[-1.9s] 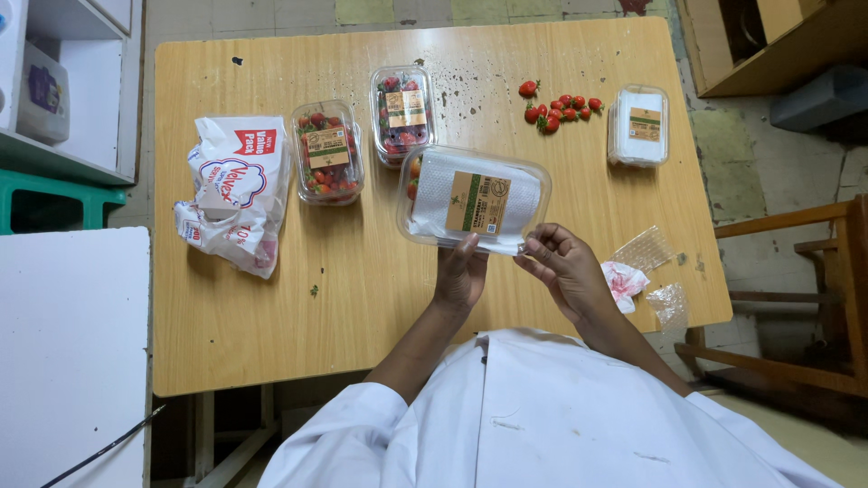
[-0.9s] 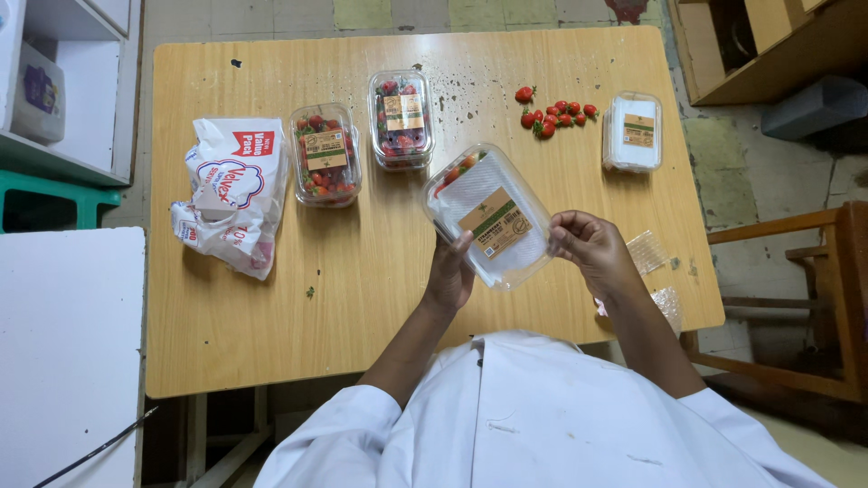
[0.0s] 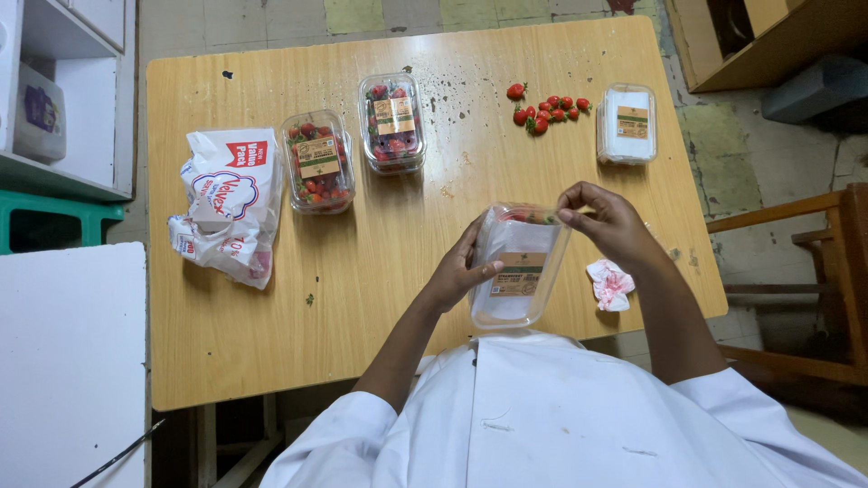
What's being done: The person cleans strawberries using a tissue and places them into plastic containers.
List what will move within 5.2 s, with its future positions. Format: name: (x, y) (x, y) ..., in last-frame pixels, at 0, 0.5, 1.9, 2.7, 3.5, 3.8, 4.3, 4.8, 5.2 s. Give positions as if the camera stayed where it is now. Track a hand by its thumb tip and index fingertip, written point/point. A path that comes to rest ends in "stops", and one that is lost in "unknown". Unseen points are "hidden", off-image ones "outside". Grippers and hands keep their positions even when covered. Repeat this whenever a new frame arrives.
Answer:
lidded strawberry punnet with tissue lining: (517, 266) (539, 270) (649, 117) (646, 95) stops
crumpled pink-stained tissue: (610, 285) (610, 285) (610, 285) (602, 280) (444, 209) (414, 211) (458, 186) (571, 255) (603, 252)
clear plastic punnet tray: (391, 122) (391, 122) (391, 122) (391, 122) (391, 122) (391, 122) (391, 122) (381, 132) (399, 138)
clear plastic lid with label: (392, 117) (392, 117) (392, 117) (392, 117) (392, 117) (392, 117) (392, 117) (380, 128) (399, 136)
left hand: (502, 265)/(491, 210) (510, 281)/(506, 230) (450, 248)/(452, 236) (396, 251)/(398, 241) (369, 261)/(373, 250) (382, 250)/(386, 240) (397, 228)/(400, 220) (369, 171)/(364, 179) (393, 196)/(385, 191)
right hand: (562, 215)/(561, 212) (520, 233)/(524, 238) (668, 151)/(664, 173) (621, 291)/(630, 289) (436, 264)/(416, 254) (420, 284)/(397, 255) (432, 243)/(434, 203) (552, 302)/(547, 267) (546, 245)/(550, 219)

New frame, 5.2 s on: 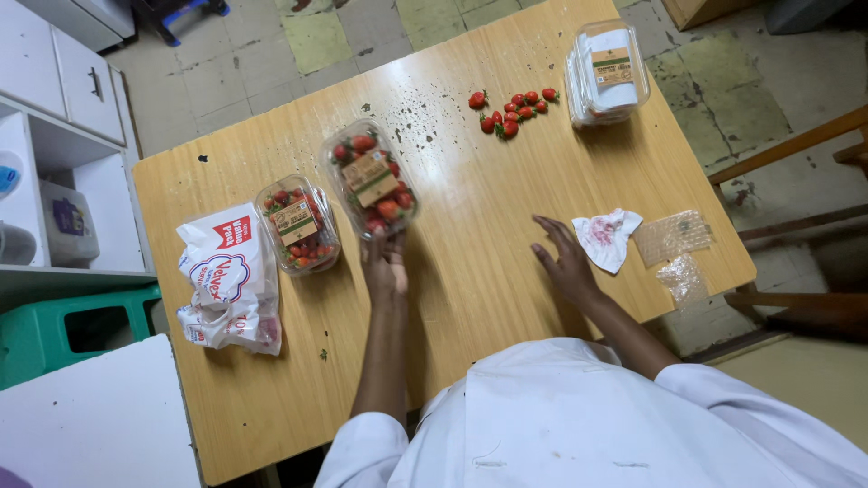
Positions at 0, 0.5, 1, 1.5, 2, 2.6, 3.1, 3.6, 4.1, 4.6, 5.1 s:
clear plastic punnet tray: (369, 180) (455, 273) (439, 255) (442, 261) (436, 259) (446, 310) (428, 300) (426, 272) (485, 252) (475, 229) (528, 202)
clear plastic lid with label: (369, 178) (455, 268) (437, 250) (438, 258) (434, 255) (510, 204) (565, 180) (572, 187) stops
batch of red strawberries: (372, 187) (458, 281) (441, 259) (446, 266) (440, 267) (448, 306) (432, 299) (428, 273) (488, 253) (469, 235) (469, 222)
left hand: (379, 233)/(372, 228) (400, 276)/(424, 281) (395, 272)/(428, 236) (414, 271)/(443, 255) (405, 268)/(435, 254) (408, 290)/(437, 310) (398, 294)/(421, 294) (401, 272)/(427, 258) (452, 249)/(447, 229) (487, 271)/(446, 224) (494, 272)/(508, 256)
right hand: (536, 248)/(535, 222) (504, 254)/(481, 233) (493, 295)/(504, 266) (495, 283)/(504, 282) (495, 285)/(501, 292) (546, 161)/(553, 159) (620, 169)/(621, 171) (634, 175)/(637, 170) (518, 245)/(494, 249) (472, 233)/(497, 202) (527, 211)/(554, 187)

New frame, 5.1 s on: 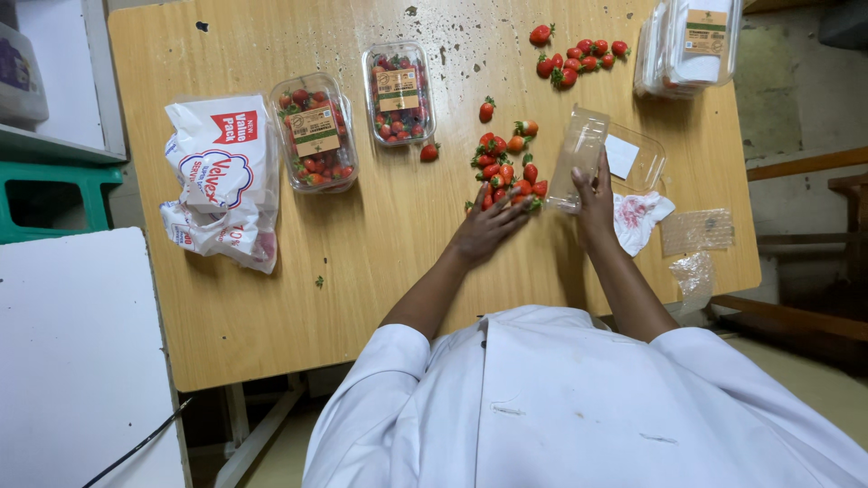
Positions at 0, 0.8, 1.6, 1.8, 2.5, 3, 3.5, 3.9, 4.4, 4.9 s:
crumpled pink-stained tissue: (640, 217) (640, 217) (640, 217) (640, 217) (640, 217) (640, 217) (616, 198) (531, 131) (511, 126) (616, 235)
clear plastic punnet tray: (578, 160) (506, 210) (509, 229) (506, 219) (457, 146) (441, 171) (463, 166) (546, 174) (515, 164) (671, 208)
clear bubble wrap pad: (583, 155) (505, 210) (501, 232) (494, 185) (615, 193) (713, 226) (700, 233) stops
left hand: (516, 227)/(536, 213) (476, 205)/(465, 186) (480, 224)/(477, 180) (494, 193)/(483, 153) (440, 147)/(415, 125) (418, 162)/(415, 166) (411, 169)/(443, 139) (485, 157)/(531, 163) (469, 145)/(509, 131) (680, 203)/(694, 148)
right hand: (570, 170)/(603, 150) (617, 216)/(630, 204) (493, 234)/(495, 223) (494, 214)/(494, 214) (637, 200)/(646, 185) (657, 227)/(689, 201) (634, 197)/(638, 200) (508, 177)/(513, 150) (514, 165)/(507, 158) (608, 243)/(607, 231)

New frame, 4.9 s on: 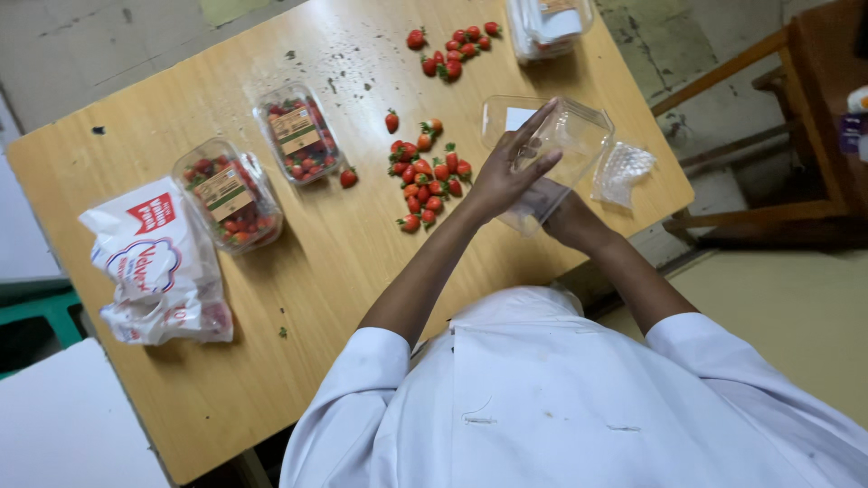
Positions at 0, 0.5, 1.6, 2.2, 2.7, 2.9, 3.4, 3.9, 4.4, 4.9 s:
crumpled pink-stained tissue: (542, 201) (649, 181) (387, 214) (306, 211) (343, 218) (365, 254) (400, 267) (429, 198) (472, 242) (459, 251)
clear plastic punnet tray: (553, 163) (546, 163) (412, 247) (335, 253) (308, 242) (331, 238) (410, 233) (450, 237) (451, 214) (440, 209)
left hand: (558, 156)/(552, 104) (556, 147)/(529, 122) (377, 234)/(395, 208) (308, 234)/(351, 217) (296, 226)/(306, 183) (314, 233)/(327, 178) (374, 218)/(390, 178) (400, 217)/(408, 184) (460, 212)/(429, 175) (455, 204)/(422, 163)
right hand: (537, 210)/(532, 199) (675, 167)/(675, 175) (395, 213)/(402, 204) (335, 248)/(325, 231) (370, 248)/(365, 238) (388, 269)/(386, 265) (419, 284)/(411, 275) (436, 215)/(433, 205) (463, 231)/(461, 228) (455, 237)/(438, 238)

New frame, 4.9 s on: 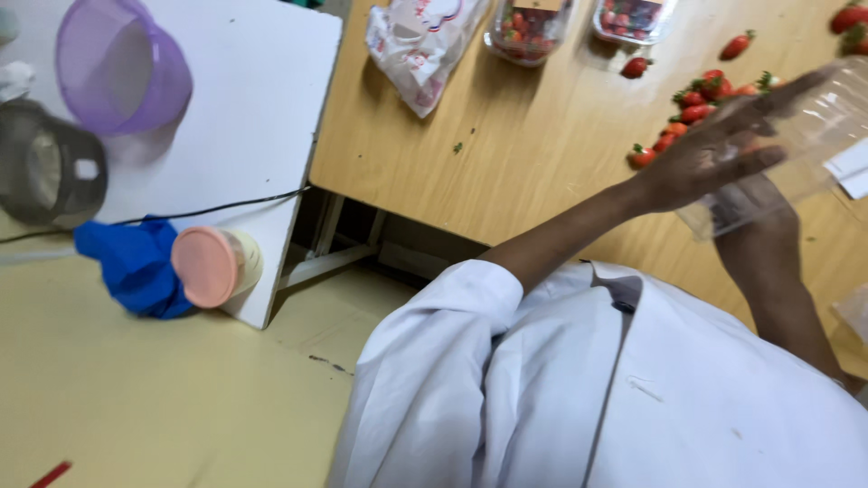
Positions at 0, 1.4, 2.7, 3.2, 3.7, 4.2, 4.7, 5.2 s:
crumpled pink-stained tissue: (732, 206) outside stops
clear plastic punnet tray: (780, 149) (589, 128) (598, 128) stops
clean white paper napkin: hidden hidden hidden hidden hidden hidden (406, 35) (607, 113)
left hand: (777, 162)/(796, 91) (576, 131)/(560, 89) (442, 48)/(431, 30) (442, 38)/(432, 36) (436, 29)/(429, 21) (438, 30)/(436, 19) (393, 18)/(394, 14) (534, 125)/(547, 119)
right hand: (712, 196)/(698, 181) (630, 211)/(626, 176) (673, 210)/(687, 193) (683, 202)/(689, 213) (699, 214)/(693, 216) (732, 230)/(743, 239) (865, 286)/outside (746, 210)/(809, 175)

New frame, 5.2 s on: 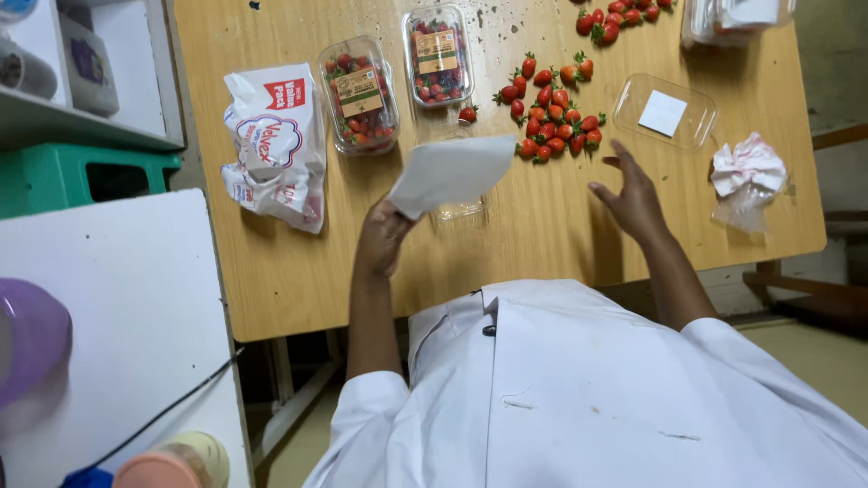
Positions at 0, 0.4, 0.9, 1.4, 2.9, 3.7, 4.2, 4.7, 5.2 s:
clean white paper napkin: (452, 171) (505, 207) (510, 214) (517, 221) (518, 214) (442, 184) (435, 189) (449, 185) (446, 189)
left hand: (401, 206)/(409, 196) (493, 213)/(491, 213) (503, 222)/(499, 222) (506, 220)/(500, 218) (511, 219)/(510, 224) (392, 184)/(386, 168) (469, 191)/(467, 169) (473, 196)/(473, 179) (474, 204)/(491, 183)
right hand: (594, 189)/(616, 145) (525, 206)/(525, 198) (521, 222)/(521, 223) (525, 217)/(522, 217) (520, 221)/(522, 214) (505, 134)/(506, 133) (484, 184)/(477, 179) (491, 206)/(492, 200) (545, 174)/(545, 160)

